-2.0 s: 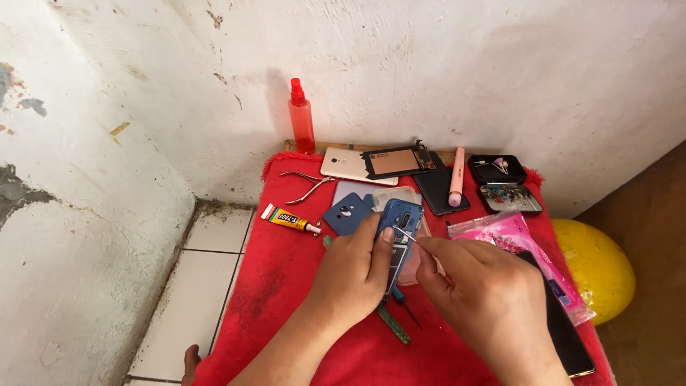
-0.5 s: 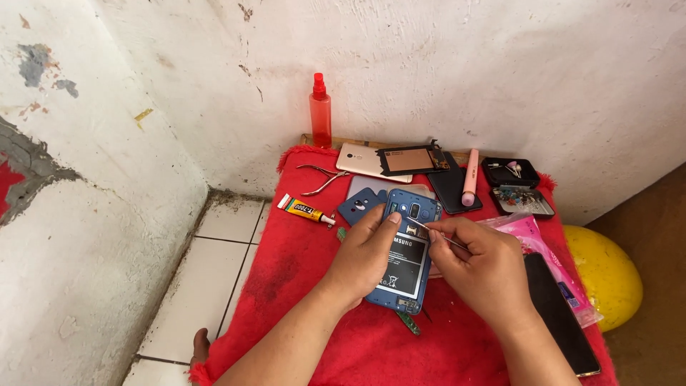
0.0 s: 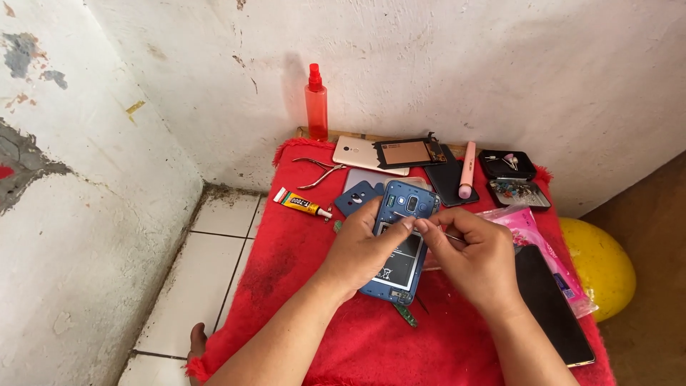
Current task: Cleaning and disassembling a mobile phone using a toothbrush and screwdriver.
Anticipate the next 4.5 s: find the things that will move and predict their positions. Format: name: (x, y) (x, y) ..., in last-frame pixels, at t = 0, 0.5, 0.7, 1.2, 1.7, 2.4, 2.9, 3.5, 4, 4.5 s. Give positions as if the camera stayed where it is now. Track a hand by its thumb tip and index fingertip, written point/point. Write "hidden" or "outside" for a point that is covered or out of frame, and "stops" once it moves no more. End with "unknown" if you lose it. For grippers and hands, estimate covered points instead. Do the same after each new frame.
blue Samsung phone body: (399, 242) (355, 206) (330, 193) (326, 188) (354, 201) (340, 193) (381, 239) (392, 244) (380, 217) (408, 213)
thin metal pry tool: (444, 235) (422, 213) (419, 223) (432, 286) (441, 294) stops
phone display panel with copper backing: (408, 152) (408, 152) (408, 152) (408, 152) (398, 150) (396, 146) (428, 204) (446, 219) (436, 224) (449, 204)
left hand: (416, 220)/(415, 209) (365, 187)/(363, 185) (330, 168)/(325, 163) (332, 177)/(321, 160) (365, 205)/(349, 172) (344, 173)/(345, 169) (395, 226)/(396, 210) (408, 229)/(408, 216) (408, 221)/(375, 176) (433, 244)/(400, 172)
right hand: (413, 226)/(415, 229) (432, 212)/(433, 220) (423, 224)/(421, 226) (446, 282)/(440, 292) (428, 160)/(410, 141) (427, 142)/(418, 143) (442, 212)/(425, 207) (458, 192)/(446, 207) (445, 200)/(457, 239) (441, 211)/(448, 194)

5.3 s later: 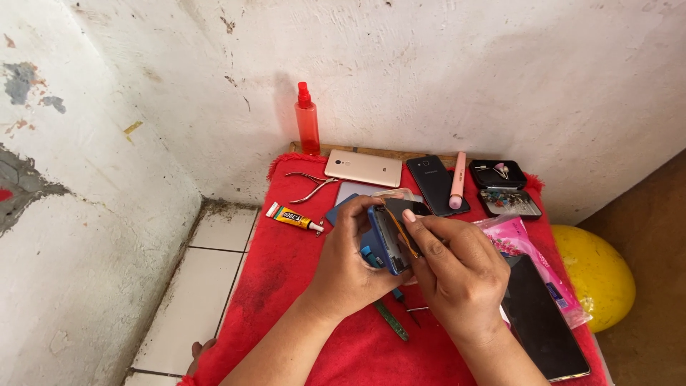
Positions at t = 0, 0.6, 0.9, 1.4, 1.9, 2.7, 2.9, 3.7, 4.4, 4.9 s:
blue Samsung phone body: (386, 240) (381, 235) (382, 228) (380, 226) (363, 223) (369, 221) (385, 214) (410, 244) (406, 243) (403, 244)
phone display panel with copper backing: (405, 227) (394, 228) (394, 226) (385, 225) (366, 220) hidden hidden hidden hidden hidden
left hand: (424, 272)/(383, 203) (413, 258)/(378, 199) (411, 258)/(374, 196) (407, 256)/(377, 194) (364, 217)/(350, 183) (377, 217)/(349, 182) (363, 204)/(353, 181) (387, 226)/(385, 206) (377, 219)/(384, 209) (374, 217)/(379, 208)
right hand: (417, 233)/(409, 215) (401, 240)/(400, 215) (407, 245)/(397, 212) (419, 246)/(397, 214) (374, 290)/(379, 223) (379, 252)/(381, 225) (392, 238)/(389, 220) (409, 212)/(402, 227) (405, 228)/(411, 235) (403, 230)/(408, 239)

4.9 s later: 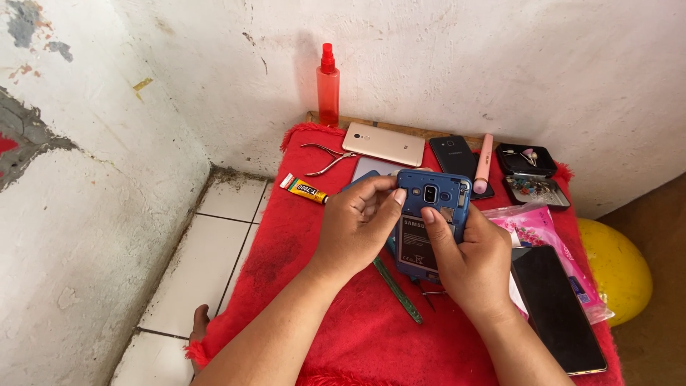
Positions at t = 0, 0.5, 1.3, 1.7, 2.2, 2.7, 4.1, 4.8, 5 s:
blue Samsung phone body: (429, 224) (425, 225) (426, 225) (428, 224) (371, 161) (338, 160) (442, 215) stops
small blue connector cover: hidden hidden hidden hidden (430, 224) hidden (443, 201) stops
left hand: (401, 193)/(407, 184) (401, 195)/(405, 188) (398, 194)/(404, 178) (401, 197)/(406, 180) (380, 170)/(372, 152) (339, 156)/(331, 140) (436, 239)/(429, 172) stops
right hand: (431, 209)/(434, 219) (426, 213)/(430, 218) (426, 208)/(431, 218) (428, 207)/(433, 218) (517, 178)/(499, 179) (429, 231)/(428, 220) (453, 209)/(455, 196) (448, 209)/(453, 198) (447, 208)/(452, 200)

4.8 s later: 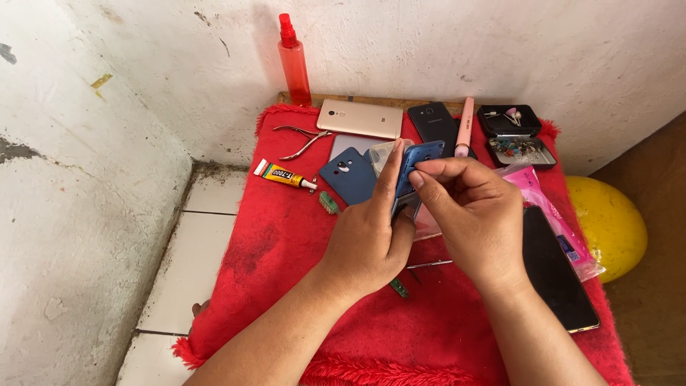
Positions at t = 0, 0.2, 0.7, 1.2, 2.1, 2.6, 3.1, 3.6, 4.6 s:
blue Samsung phone body: (412, 184) (411, 179) (391, 178) (382, 185) (280, 147) (281, 147) (283, 147) (284, 147) (341, 176)
small blue connector cover: (413, 172) (411, 170) (380, 157) hidden hidden hidden hidden hidden hidden
clear plastic phone case: (407, 193) (407, 193) hidden hidden (396, 189) (388, 173) (388, 168) (398, 166) (436, 183)
blue phone back cover: (352, 180) (352, 180) (352, 180) (352, 180) (352, 180) (352, 180) (352, 180) (335, 202) (329, 189)
left hand: (404, 213)/(397, 144) (407, 211)/(397, 144) (405, 203)/(364, 133) (385, 189)/(355, 134) (283, 131)/(255, 118) (275, 131)/(255, 115) (228, 137)/(278, 109) (237, 133)/(280, 109) (297, 163)/(350, 133)
right hand: (416, 177)/(421, 166) (415, 177)/(419, 168) (390, 210)/(378, 162) (418, 192)/(416, 146) (390, 211)/(411, 192) (405, 199)/(400, 185) (387, 206)/(398, 197) (373, 221)/(395, 201) (369, 205)/(400, 148)

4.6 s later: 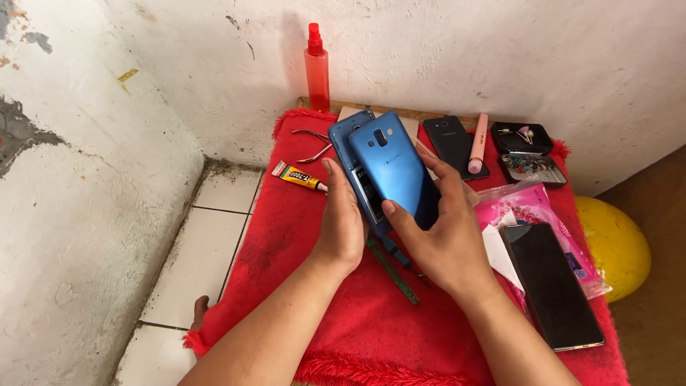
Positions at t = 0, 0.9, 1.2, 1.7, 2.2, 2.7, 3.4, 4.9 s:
blue Samsung phone body: (362, 177) (403, 199) (405, 193) (395, 204) (396, 215) (397, 201) (409, 177) (415, 189)
blue phone back cover: (396, 175) (404, 198) (406, 192) (394, 204) (394, 215) (394, 204) (407, 180) (413, 191)
left hand: (324, 161)/(373, 138) (401, 182)/(391, 151) (399, 182)/(397, 150) (360, 147)/(388, 141) (387, 169)/(401, 170) (400, 177)/(403, 178) (384, 167)/(384, 155) (420, 182)/(414, 168)
right hand: (390, 205)/(421, 154) (446, 175)/(434, 183) (437, 174)/(419, 213) (425, 190)/(415, 221) (418, 203)/(422, 219) (421, 197)/(413, 195) (447, 175)/(446, 162) (429, 184)/(440, 158)

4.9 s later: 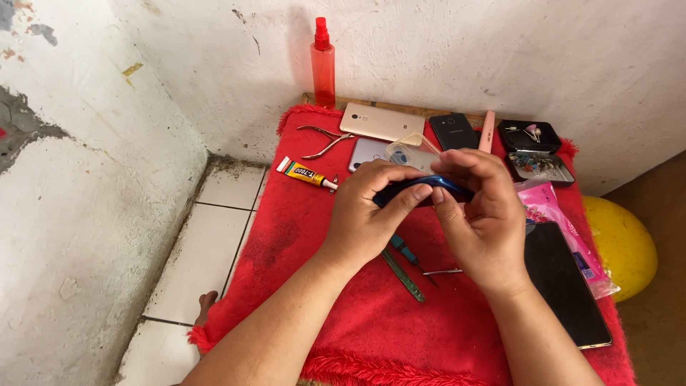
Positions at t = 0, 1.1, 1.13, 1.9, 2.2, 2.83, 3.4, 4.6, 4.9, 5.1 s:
blue Samsung phone body: (422, 190) (395, 188) (395, 189) (375, 164) (413, 158) (393, 110) (419, 168) (344, 159) (378, 165) (341, 169)
blue phone back cover: (422, 192) (395, 190) (395, 191) (374, 166) (413, 160) (393, 110) (419, 168) (385, 167) (376, 166) (341, 169)
left hand: (428, 183)/(422, 168) (403, 166)/(386, 132) (408, 169)/(395, 137) (336, 130)/(332, 127) (368, 144)/(361, 127) (339, 135)/(346, 126) (389, 157)/(412, 192) (334, 127)/(346, 132) (365, 142)/(348, 127) (328, 135)/(345, 127)
right hand: (437, 184)/(448, 157) (418, 188)/(411, 175) (418, 188)/(410, 176) (427, 189)/(418, 175) (475, 164)/(464, 150) (480, 160)/(469, 143) (452, 175)/(441, 181) (414, 212)/(417, 203) (397, 219)/(401, 199) (400, 237)/(399, 216)

